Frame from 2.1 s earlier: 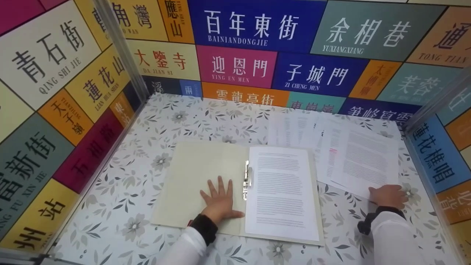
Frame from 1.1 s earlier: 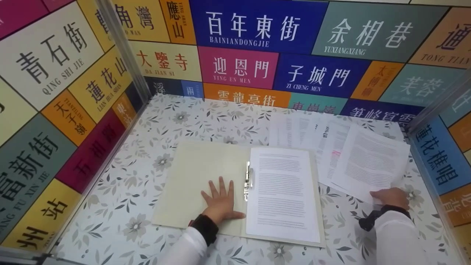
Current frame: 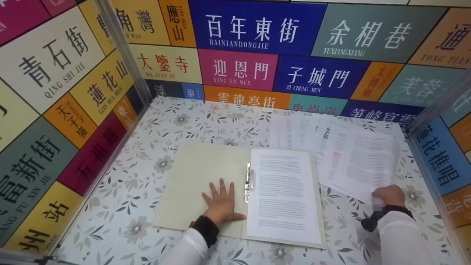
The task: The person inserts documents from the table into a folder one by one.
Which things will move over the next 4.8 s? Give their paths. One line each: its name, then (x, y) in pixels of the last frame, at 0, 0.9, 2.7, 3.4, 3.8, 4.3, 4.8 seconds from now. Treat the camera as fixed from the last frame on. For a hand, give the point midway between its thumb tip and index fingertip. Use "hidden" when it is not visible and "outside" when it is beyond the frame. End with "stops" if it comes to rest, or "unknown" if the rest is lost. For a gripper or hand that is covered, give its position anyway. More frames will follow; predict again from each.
plain printed sheet: (370, 163) (374, 165) (356, 148) (306, 178) (289, 192) (285, 193) (283, 194)
right hand: (384, 190) (385, 185) (385, 182) (344, 208) (328, 218) (325, 218) (322, 220)

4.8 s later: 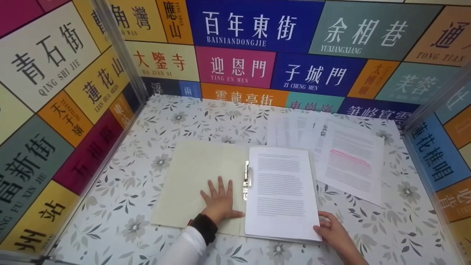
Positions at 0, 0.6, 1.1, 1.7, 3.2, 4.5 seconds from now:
right hand: (320, 216) (320, 215) (319, 214) (322, 212) (371, 165) (368, 181)

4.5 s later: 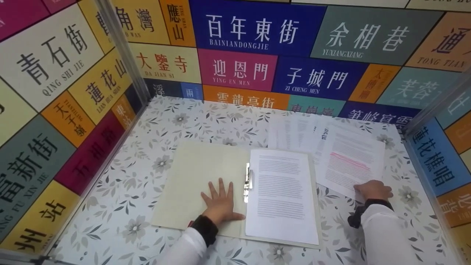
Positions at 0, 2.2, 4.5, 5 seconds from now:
printed sheet with pink highlighting: (351, 162) (353, 161) (330, 156) (300, 173)
right hand: (369, 185) (375, 184) (370, 177) (340, 193)

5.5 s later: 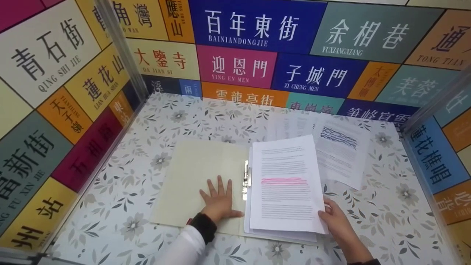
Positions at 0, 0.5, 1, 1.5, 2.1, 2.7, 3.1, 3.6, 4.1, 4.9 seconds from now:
right hand: (325, 201) (318, 207) (318, 206) (317, 205) (318, 204) (317, 204) (319, 204) (328, 195) (351, 169) (356, 160)

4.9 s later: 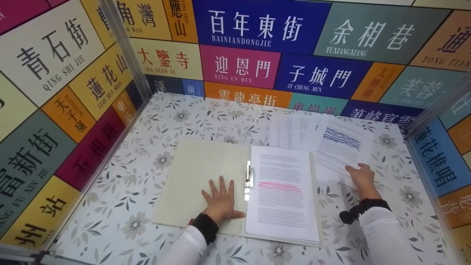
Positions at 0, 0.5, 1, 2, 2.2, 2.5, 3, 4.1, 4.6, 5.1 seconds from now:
printed sheet with blue scribbles: (340, 150) (341, 150) (341, 150) (341, 151) (342, 151) (339, 150) (333, 148) (341, 149) (359, 145) (369, 141)
right hand: (359, 162) (358, 172) (354, 174) (355, 176) (356, 175) (356, 175) (363, 174) (376, 175) (394, 175) (398, 175)

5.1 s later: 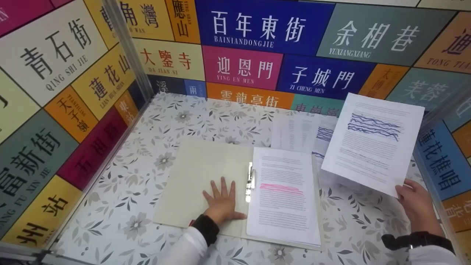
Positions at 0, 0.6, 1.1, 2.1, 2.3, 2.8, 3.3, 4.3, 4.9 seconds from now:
printed sheet with blue scribbles: (372, 143) (334, 155) (300, 175) (289, 191) (290, 191) (284, 192) stops
right hand: (402, 178) (368, 191) (340, 205) (327, 217) (327, 218) (322, 219) (322, 219) (322, 220) (326, 218)

